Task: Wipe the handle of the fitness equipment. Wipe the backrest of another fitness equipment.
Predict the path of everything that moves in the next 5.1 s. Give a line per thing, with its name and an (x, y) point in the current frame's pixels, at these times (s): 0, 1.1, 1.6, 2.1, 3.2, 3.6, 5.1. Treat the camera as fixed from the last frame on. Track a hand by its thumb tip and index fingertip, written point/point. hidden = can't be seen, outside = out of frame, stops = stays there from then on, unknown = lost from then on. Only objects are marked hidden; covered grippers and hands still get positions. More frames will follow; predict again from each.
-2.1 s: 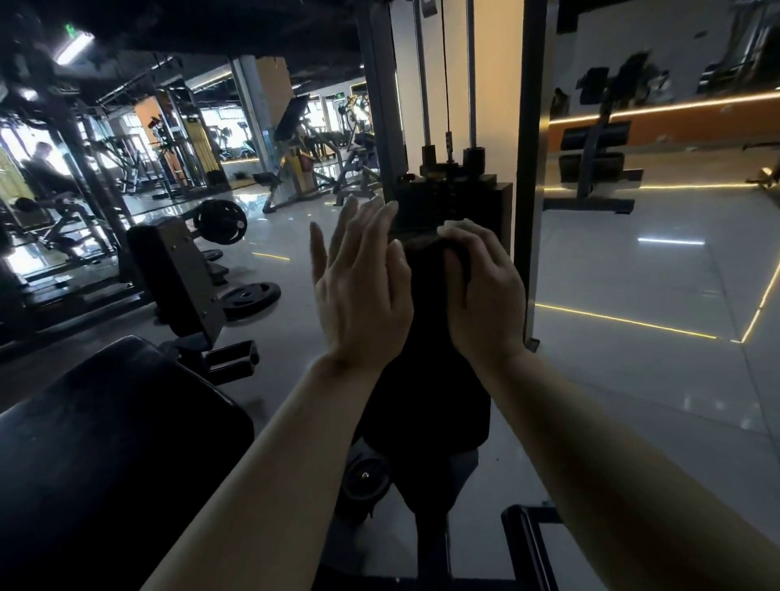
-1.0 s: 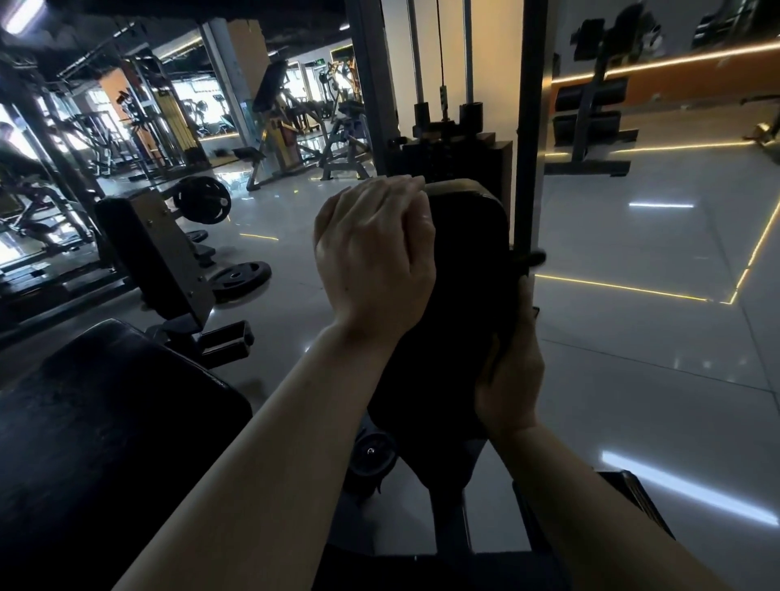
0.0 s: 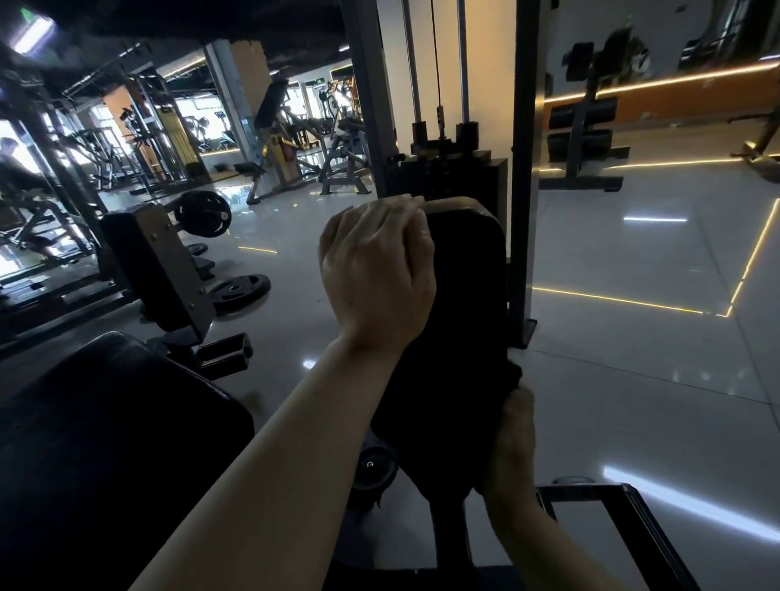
dark cleaning cloth: (490, 420) hidden hidden (410, 401) hidden hidden hidden
left hand: (408, 208)/(415, 202) (414, 212)/(420, 218) (411, 211)/(418, 206) (367, 201)/(379, 185) unknown

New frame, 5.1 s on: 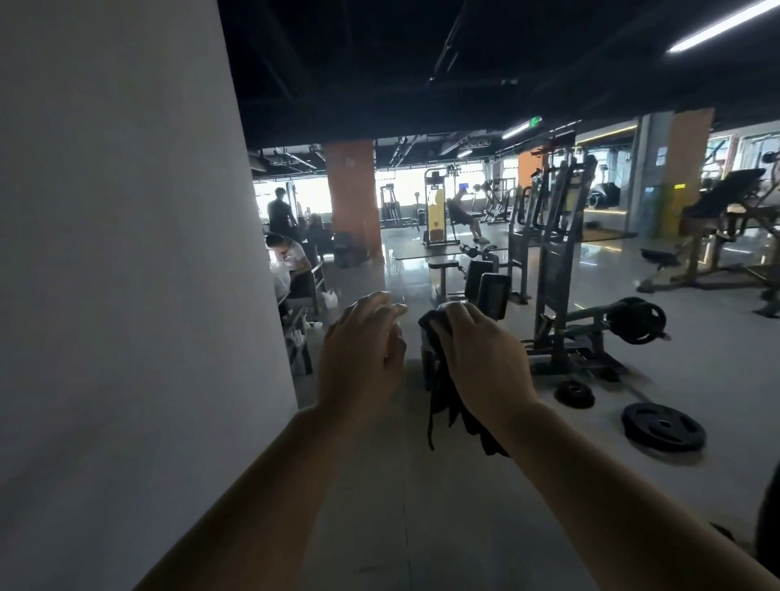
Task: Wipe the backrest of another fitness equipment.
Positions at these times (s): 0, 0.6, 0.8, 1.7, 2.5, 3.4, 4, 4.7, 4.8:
dark cleaning cloth: (448, 384) (474, 299) (502, 283) (735, 307) outside outside outside outside outside
left hand: (393, 329)/(399, 309) (446, 268)/(455, 259) (481, 252)/(492, 247) (729, 288)/(747, 285) outside outside outside stops
right hand: (433, 319)/(440, 321) (472, 264)/(478, 264) (504, 253)/(511, 253) (745, 281)/(760, 290) outside outside outside outside outside

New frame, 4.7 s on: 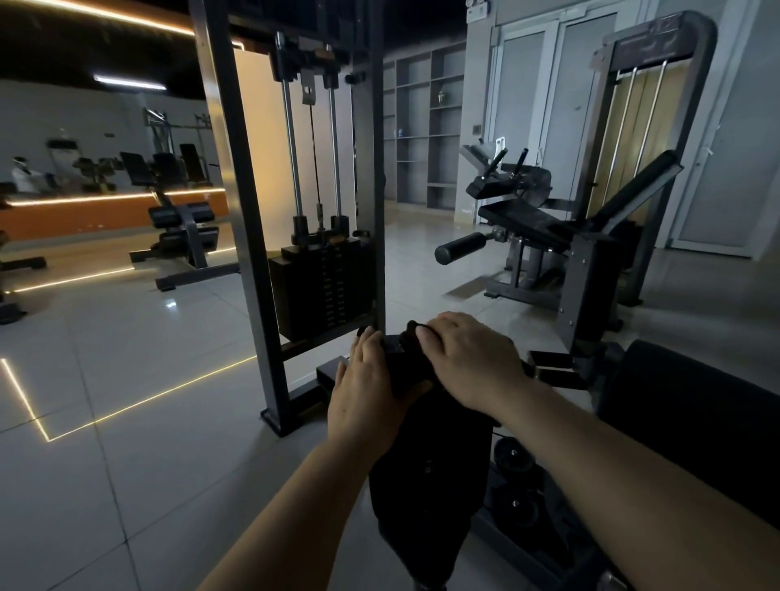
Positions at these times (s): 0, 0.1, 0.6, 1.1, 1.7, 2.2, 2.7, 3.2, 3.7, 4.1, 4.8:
dark cleaning cloth: (417, 356) (451, 347) (410, 365) (404, 361) (416, 362) (430, 349) (492, 395) (485, 437) (491, 378) (477, 478) (482, 447)
left hand: (426, 378)/(380, 325) (420, 374)/(383, 323) (441, 405)/(385, 332) (435, 399)/(373, 333) (429, 403)/(375, 336) (425, 408)/(382, 334) (416, 404)/(385, 338) (417, 405)/(383, 339) (417, 405)/(384, 339) (417, 403)/(383, 336) (424, 398)/(393, 350)
right hand: (419, 323)/(429, 329) (387, 330)/(401, 334) (393, 326)/(396, 320) (379, 330)/(378, 322) (422, 321)/(424, 322) (447, 322)/(443, 329) (471, 403)/(501, 366) (466, 428)/(500, 391) (477, 381)/(498, 354) (467, 478)/(490, 443) (459, 459)/(490, 419)

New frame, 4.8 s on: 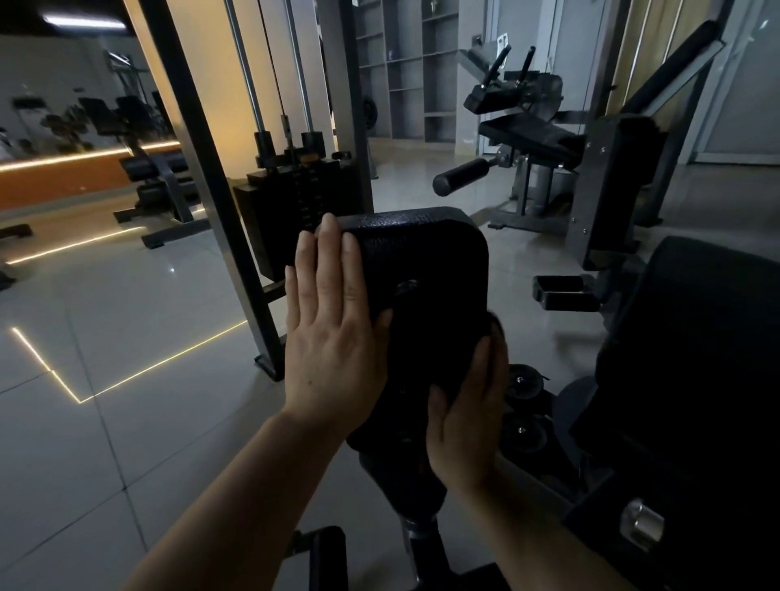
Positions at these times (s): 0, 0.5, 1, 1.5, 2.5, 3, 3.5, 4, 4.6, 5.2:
dark cleaning cloth: (469, 359) (463, 237) (472, 280) (464, 399) (492, 293) (450, 237) (434, 301) (388, 307) (386, 323) (388, 331)
left hand: (386, 299)/(336, 232) (387, 357)/(341, 265) (383, 359)/(340, 269) (382, 354)/(338, 271) (364, 349)/(333, 273) (360, 349)/(335, 274) (352, 351)/(346, 290) (395, 359)/(388, 299) (331, 299)/(335, 266) (376, 305)/(364, 250)
right hand: (439, 375)/(481, 323) (454, 247)/(491, 197) (455, 287)/(498, 239) (445, 399)/(486, 361) (403, 328)/(427, 271) (386, 280)/(388, 218) (370, 323)/(361, 270) (430, 315)/(389, 240) (416, 342)/(415, 303) (409, 307)/(378, 302)

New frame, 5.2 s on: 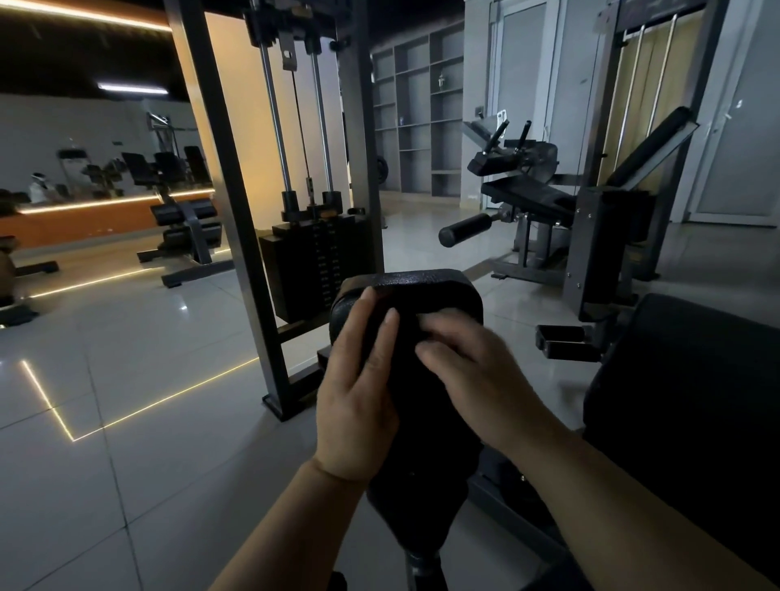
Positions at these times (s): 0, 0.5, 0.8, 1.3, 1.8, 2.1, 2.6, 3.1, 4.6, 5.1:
dark cleaning cloth: (402, 366) (386, 349) (396, 379) (394, 387) (399, 451) (396, 314) (399, 454) (396, 411) (358, 297) (341, 388)
left hand: (394, 345)/(386, 302) (420, 355)/(392, 303) (437, 397)/(423, 349) (427, 399)/(419, 352) (429, 469)/(428, 425) (426, 317)/(394, 262) (416, 470)/(428, 432) (418, 429)/(438, 391) (357, 298)/(334, 270) (358, 384)/(326, 361)
right hand: (419, 347)/(395, 343) (452, 299)/(452, 265) (467, 298)/(451, 272) (467, 297)/(456, 268) (467, 300)/(457, 270) (470, 297)/(456, 270) (470, 300)/(459, 272) (472, 298)/(462, 270) (449, 292)/(458, 275) (449, 292)/(460, 275)

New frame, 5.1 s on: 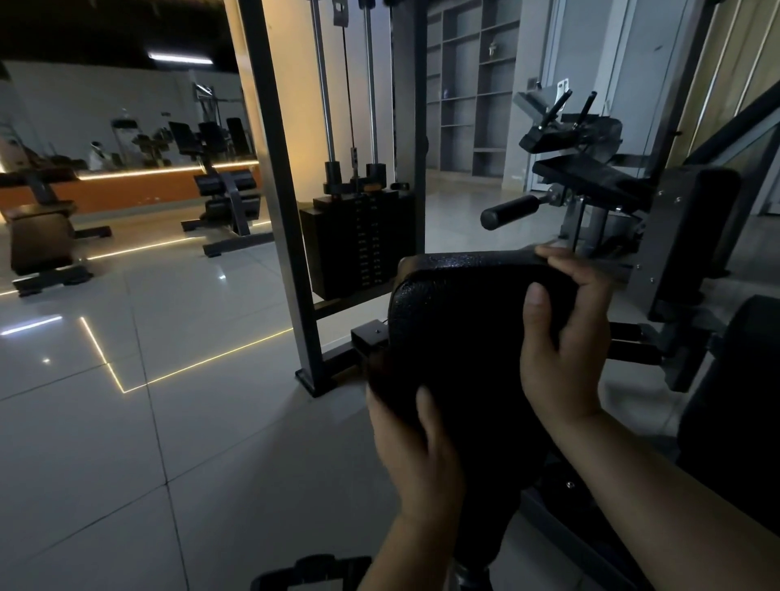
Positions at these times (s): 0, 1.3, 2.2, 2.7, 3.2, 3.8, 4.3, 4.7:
dark cleaning cloth: (397, 384) (412, 414) (411, 345) (400, 413) (449, 274) (471, 312) (527, 309) (544, 438)
left hand: (420, 382)/(380, 350) (441, 416)/(381, 378) (439, 350)/(378, 312) (413, 426)/(400, 397) (468, 294)/(431, 263) (620, 298)/(597, 215) (487, 258)/(476, 222) (493, 268)/(489, 231)
right hand: (540, 281)/(550, 261) (540, 287)/(558, 256) (540, 286)/(555, 257) (541, 285)/(561, 255) (606, 281)/(549, 254) (768, 217)/(648, 187) (554, 303)/(552, 262) (540, 412)/(529, 379)

